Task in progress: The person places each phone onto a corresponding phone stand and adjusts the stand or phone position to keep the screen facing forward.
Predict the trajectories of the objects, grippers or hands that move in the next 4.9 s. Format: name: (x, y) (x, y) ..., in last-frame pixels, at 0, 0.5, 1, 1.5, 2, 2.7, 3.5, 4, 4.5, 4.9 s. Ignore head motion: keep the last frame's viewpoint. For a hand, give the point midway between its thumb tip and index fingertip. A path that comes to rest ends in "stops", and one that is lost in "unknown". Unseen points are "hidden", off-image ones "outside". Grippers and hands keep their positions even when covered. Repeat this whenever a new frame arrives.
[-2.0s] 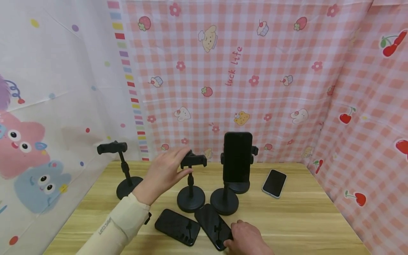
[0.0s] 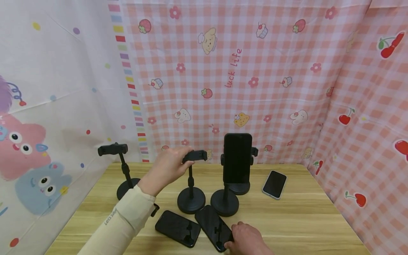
right hand: (228, 237) (228, 237) (227, 235) (225, 232) (223, 230) (217, 231) stops

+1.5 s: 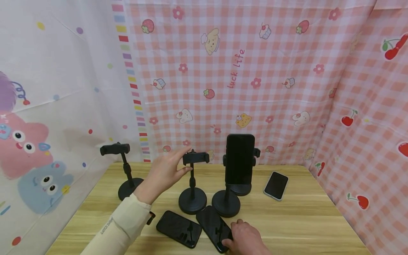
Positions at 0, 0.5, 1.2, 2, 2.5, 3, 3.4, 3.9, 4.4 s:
right hand: (226, 233) (224, 231) (218, 232) (217, 233) (218, 236) (218, 235) (219, 235) (220, 235) (223, 234)

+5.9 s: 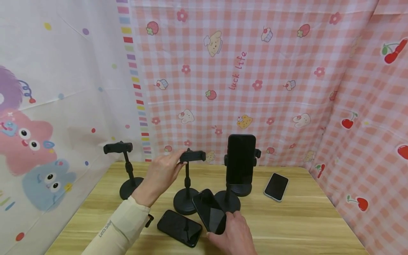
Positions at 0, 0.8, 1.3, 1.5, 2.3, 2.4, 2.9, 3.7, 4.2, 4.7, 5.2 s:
black phone stand with round base: (187, 185) (185, 185) (185, 185) (185, 185) (181, 200) (181, 201) (183, 202) (184, 199) stops
black smartphone: (210, 211) (206, 201) (205, 193) (203, 190) (194, 175) (194, 174) (192, 166) (191, 159) stops
right hand: (215, 221) (210, 209) (208, 201) (205, 199) (195, 185) (194, 183) (192, 175) (192, 167) stops

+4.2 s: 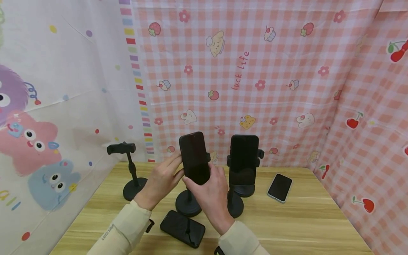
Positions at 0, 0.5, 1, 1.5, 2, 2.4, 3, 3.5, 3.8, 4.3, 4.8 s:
black phone stand with round base: (187, 200) (188, 199) (188, 199) (188, 199) (187, 198) (187, 193) (188, 192) (190, 189) stops
right hand: (195, 167) (195, 167) (196, 167) (196, 167) (196, 166) (196, 164) (198, 162) (203, 158) (201, 155) (199, 155) (198, 158)

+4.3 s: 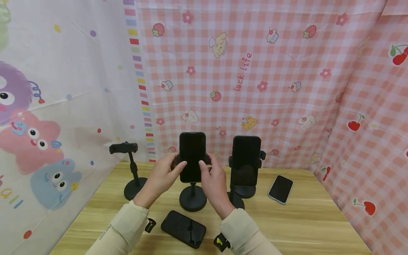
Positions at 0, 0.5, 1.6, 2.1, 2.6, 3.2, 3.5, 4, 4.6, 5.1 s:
black phone stand with round base: (193, 188) (194, 188) (195, 188) (201, 189) stops
black smartphone: (193, 157) (192, 159) (195, 159) (199, 159) (199, 159) (200, 158) (201, 158) stops
left hand: (186, 159) (185, 160) (188, 157) (192, 158) (192, 158) (192, 157) (194, 157) stops
right hand: (201, 155) (199, 158) (202, 157) (206, 157) (206, 158) (207, 158) (208, 158) (209, 158) (209, 161) (207, 169)

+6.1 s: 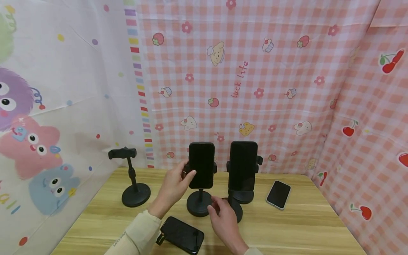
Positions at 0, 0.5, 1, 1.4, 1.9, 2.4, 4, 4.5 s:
left hand: (195, 166) (193, 165) (193, 165) (191, 170) (189, 186) (187, 198) (171, 224) (170, 224)
right hand: (208, 198) (222, 208) (237, 209) (245, 208) (251, 206) (256, 202) unknown

